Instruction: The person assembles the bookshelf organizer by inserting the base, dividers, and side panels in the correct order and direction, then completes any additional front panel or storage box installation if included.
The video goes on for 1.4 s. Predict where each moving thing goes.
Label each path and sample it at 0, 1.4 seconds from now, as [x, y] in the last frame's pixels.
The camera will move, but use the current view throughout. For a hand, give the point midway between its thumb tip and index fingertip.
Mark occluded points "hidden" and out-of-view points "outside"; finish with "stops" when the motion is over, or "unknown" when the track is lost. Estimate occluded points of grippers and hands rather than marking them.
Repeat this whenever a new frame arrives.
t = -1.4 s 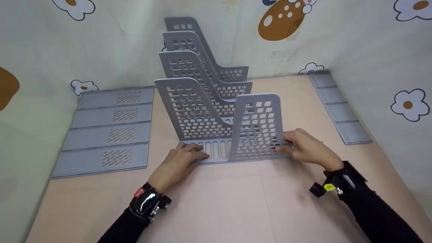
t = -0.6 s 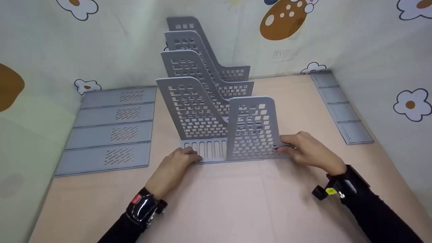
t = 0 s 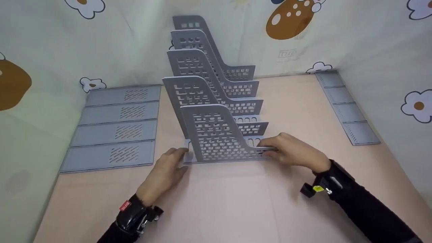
gray perforated side panel: [216, 137] [203, 137]
right hand: [257, 157] [260, 118]

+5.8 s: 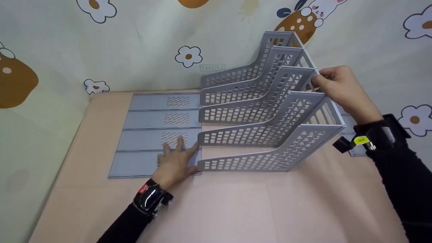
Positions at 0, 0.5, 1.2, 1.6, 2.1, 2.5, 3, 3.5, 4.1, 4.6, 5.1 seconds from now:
gray perforated side panel: [288, 154] [286, 153] [282, 154] [286, 152] [302, 151] stops
gray organizer frame with dividers: [272, 103] [271, 103] [269, 104] [274, 102] [289, 100] stops
wide gray grooved base panel: [161, 130] [168, 128] [175, 128] [186, 128] [197, 124] stops
left hand: [197, 158] [200, 160] [189, 158] [202, 158] [215, 153] [215, 153] unknown
right hand: [308, 82] [306, 82] [301, 81] [309, 78] [325, 79] [327, 78] [325, 77] [327, 83] [331, 85] [331, 86] [326, 88]

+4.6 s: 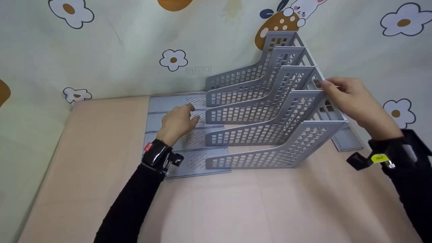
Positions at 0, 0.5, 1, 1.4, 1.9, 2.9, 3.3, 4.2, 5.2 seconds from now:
left hand: [193, 116] [182, 99] [186, 101] [191, 95] [198, 88] [208, 81] [207, 83] [210, 100] [211, 103]

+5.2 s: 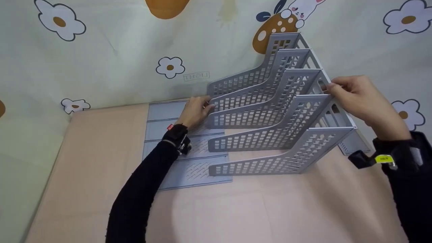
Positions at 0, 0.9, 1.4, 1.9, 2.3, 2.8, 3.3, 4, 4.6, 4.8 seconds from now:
left hand: [210, 109] [209, 110] [208, 111] [203, 90] [203, 94] [213, 112] [214, 119] [214, 125] stops

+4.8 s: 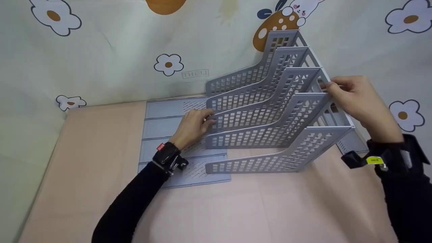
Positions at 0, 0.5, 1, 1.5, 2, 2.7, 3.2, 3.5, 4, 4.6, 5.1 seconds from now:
gray perforated side panel: [295, 156] [295, 156] [296, 155] [298, 156] [297, 157] [299, 156] [302, 156] [302, 156] [303, 155] [305, 156] [309, 155]
right hand: [320, 86] [319, 87] [317, 88] [319, 89] [319, 87] [321, 86] [321, 87] [322, 87] [325, 86] [325, 86] [331, 85]

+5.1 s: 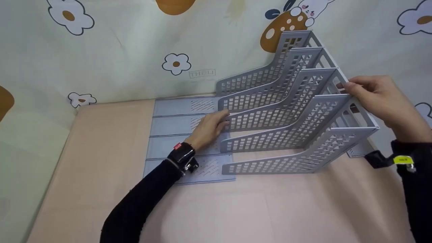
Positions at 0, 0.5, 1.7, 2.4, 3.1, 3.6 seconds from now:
left hand: [226, 124] [222, 126] [222, 149] stops

